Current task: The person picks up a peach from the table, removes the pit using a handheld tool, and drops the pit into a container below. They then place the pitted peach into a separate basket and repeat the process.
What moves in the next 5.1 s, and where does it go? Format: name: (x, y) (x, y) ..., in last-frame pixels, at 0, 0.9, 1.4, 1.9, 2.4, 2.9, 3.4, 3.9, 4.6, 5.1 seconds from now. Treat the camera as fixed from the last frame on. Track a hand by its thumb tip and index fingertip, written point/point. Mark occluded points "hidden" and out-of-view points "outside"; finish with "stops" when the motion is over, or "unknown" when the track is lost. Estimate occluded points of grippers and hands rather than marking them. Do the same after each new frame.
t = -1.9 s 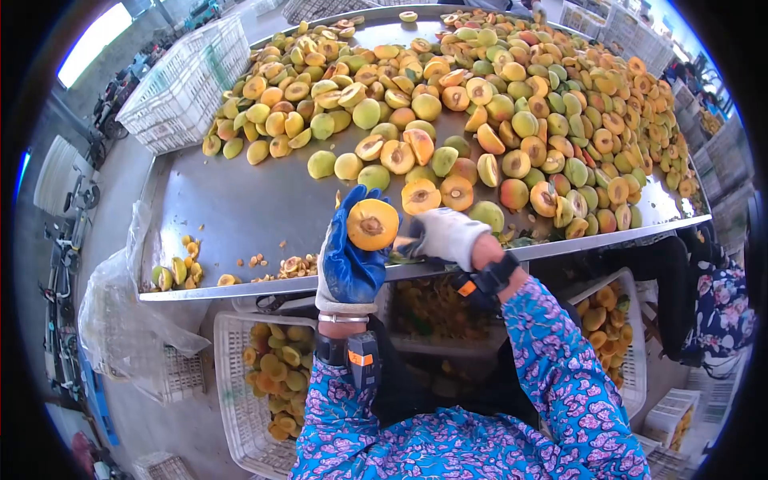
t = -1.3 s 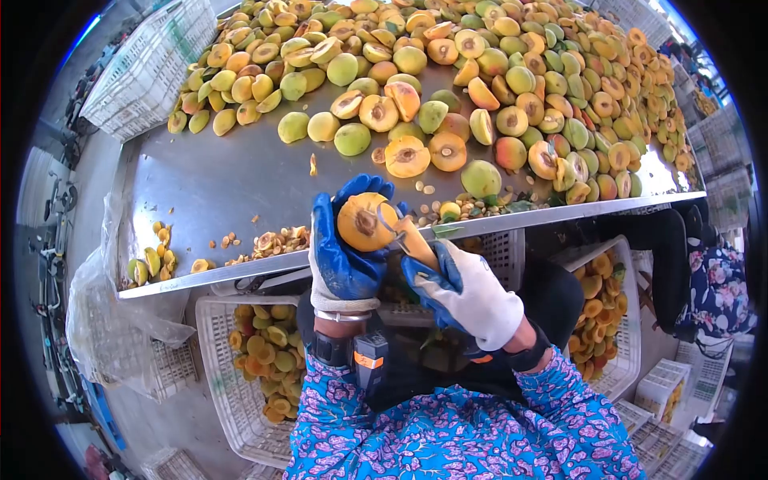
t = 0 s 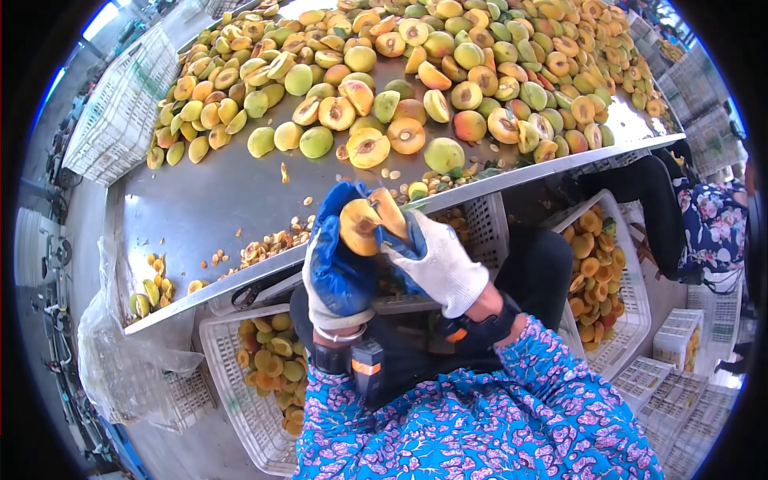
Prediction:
wooden-handled pitting tool: (389, 214) (396, 249) (380, 270) (397, 280) (399, 289) (404, 288) (418, 291) (425, 293) (425, 275) (430, 270)
orange peach half: (361, 227) (350, 240) (361, 248) (386, 258) (391, 266) (389, 269) (398, 273) (407, 276) (410, 255) (414, 249)
left hand: (354, 221)/(344, 189) (310, 220)/(343, 200) (323, 219)/(359, 216) (382, 222)/(396, 235) (383, 228)/(400, 245) (382, 228)/(402, 243) (404, 235)/(413, 248) (421, 239)/(422, 252) (401, 211)/(421, 232) (397, 205)/(423, 222)
right hand: (384, 248)/(396, 229) (395, 281)/(407, 257) (381, 298)/(397, 285) (393, 309)/(398, 315) (397, 312)/(401, 312) (405, 317)/(408, 326) (424, 314)/(422, 333) (433, 314)/(425, 335) (431, 288)/(424, 311) (440, 283)/(432, 302)

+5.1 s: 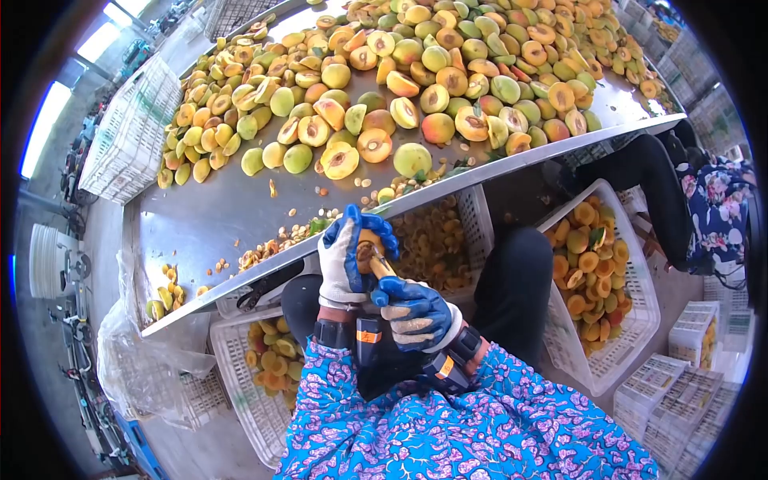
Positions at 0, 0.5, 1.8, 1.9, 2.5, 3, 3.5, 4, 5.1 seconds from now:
wooden-handled pitting tool: (382, 269) (394, 282) (435, 267) (428, 268) (434, 271) (440, 261) (379, 267) (375, 279) (376, 231)
orange peach half: (367, 250) (385, 260) (361, 252) (353, 253) hidden hidden hidden hidden hidden
large yellow-green peach half: (412, 161) (412, 161) (412, 161) (412, 161) (413, 160) (356, 172) (354, 245) (363, 258) hidden
left hand: (349, 211)/(376, 224) (393, 230)/(399, 238) (327, 219)/(360, 220) (310, 230)/(336, 225) (428, 154)/(401, 140) (335, 157)/(366, 141) (317, 231)/(346, 206) (336, 234)/(352, 225) (368, 258)/(365, 239)
right hand: (395, 281)/(380, 297) (399, 295)/(386, 318) (434, 285)/(447, 279) (430, 286)/(442, 280) (434, 285)/(443, 281) (435, 278)/(442, 272) (378, 297)/(395, 281) (373, 304)/(387, 293) (376, 258)/(395, 245)

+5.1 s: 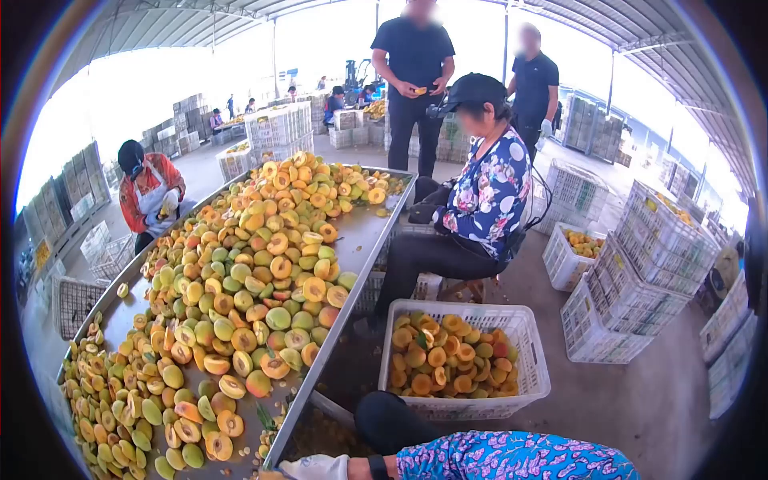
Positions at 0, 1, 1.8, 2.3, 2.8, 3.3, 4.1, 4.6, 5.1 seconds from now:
wooden-handled pitting tool: (271, 475) outside outside outside outside outside outside outside outside
right hand: outside/(290, 475) outside outside outside outside outside outside outside (360, 460)/(356, 460)

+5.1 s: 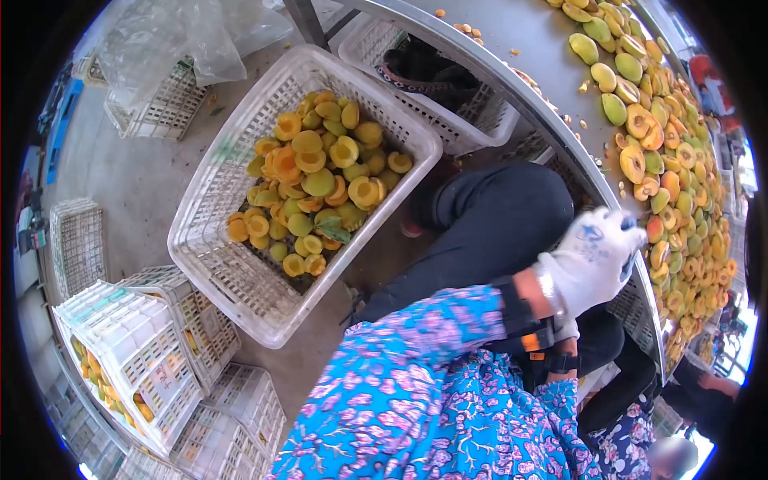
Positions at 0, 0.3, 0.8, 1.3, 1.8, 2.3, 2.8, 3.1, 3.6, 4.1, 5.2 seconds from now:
wooden-handled pitting tool: (561, 282) (545, 279) hidden hidden hidden hidden hidden hidden hidden hidden (570, 275)
green peach half: (613, 108) (613, 108) (613, 108) (613, 108) (613, 108) (613, 108) (613, 108) (613, 108) (613, 108) (613, 108) (632, 108)
left hand: (623, 254)/(632, 239) (281, 187)/(277, 185) (313, 258)/(299, 253) (307, 260)/(298, 259) (322, 262)/(308, 258) (289, 259)/(276, 253) (289, 178)/(281, 157) (297, 176)/(292, 157) (295, 269)/(292, 255) (297, 256)/(280, 250) (648, 132)/(640, 113)
right hand: (548, 290)/(546, 283) (535, 285)/(532, 286) (527, 291)/(526, 289) (527, 297)/(531, 292) (529, 292)/(525, 286) (540, 292)/(528, 290) (528, 298)/(525, 293) (520, 299)/(520, 294) (522, 299)/(521, 293) (524, 294)/(526, 290) (561, 289)/(559, 289)

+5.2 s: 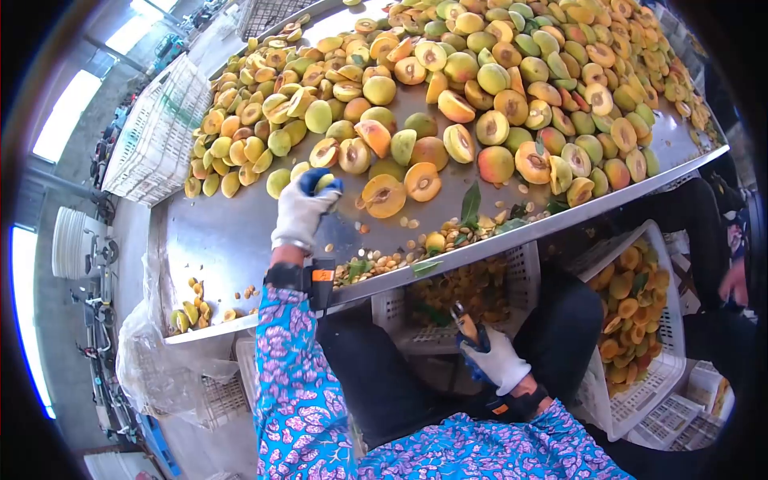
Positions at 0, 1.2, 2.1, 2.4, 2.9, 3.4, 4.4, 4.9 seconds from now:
wooden-handled pitting tool: (464, 323) (395, 354) (400, 341) (408, 343) (410, 360) (415, 373) hidden hidden
green peach half: (322, 184) (378, 335) (384, 326) (398, 330) (399, 342) (406, 352) hidden hidden
left hand: (334, 188)/(327, 175) (331, 317)/(368, 306) (343, 297)/(381, 298) (369, 297)/(397, 305) (382, 312)/(406, 323) (405, 322)/(416, 331) unknown
right hand: (462, 345)/(467, 342) (400, 378)/(413, 358) (407, 362)/(419, 347) (411, 366)/(424, 352) (402, 382)/(410, 378) (406, 394)/(419, 395) unknown

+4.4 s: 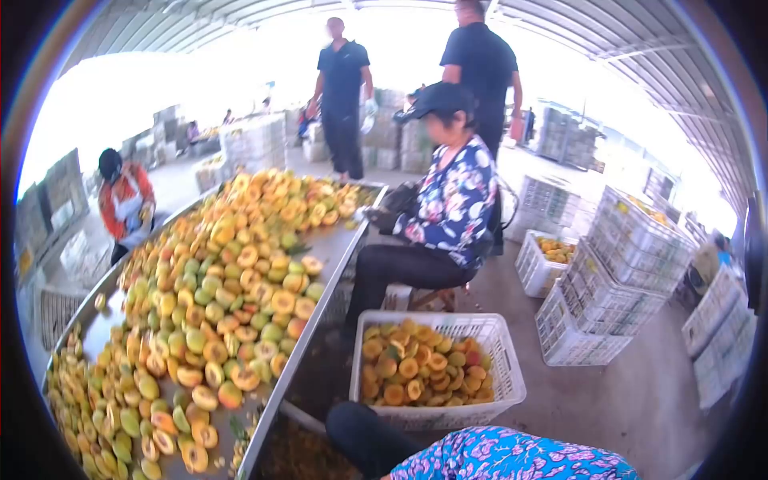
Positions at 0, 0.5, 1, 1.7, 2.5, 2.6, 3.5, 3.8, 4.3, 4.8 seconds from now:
yellow peach half: (149, 468) (149, 468) (149, 468) (149, 468) (149, 468) (149, 468) (149, 468) (149, 468) (157, 479) outside

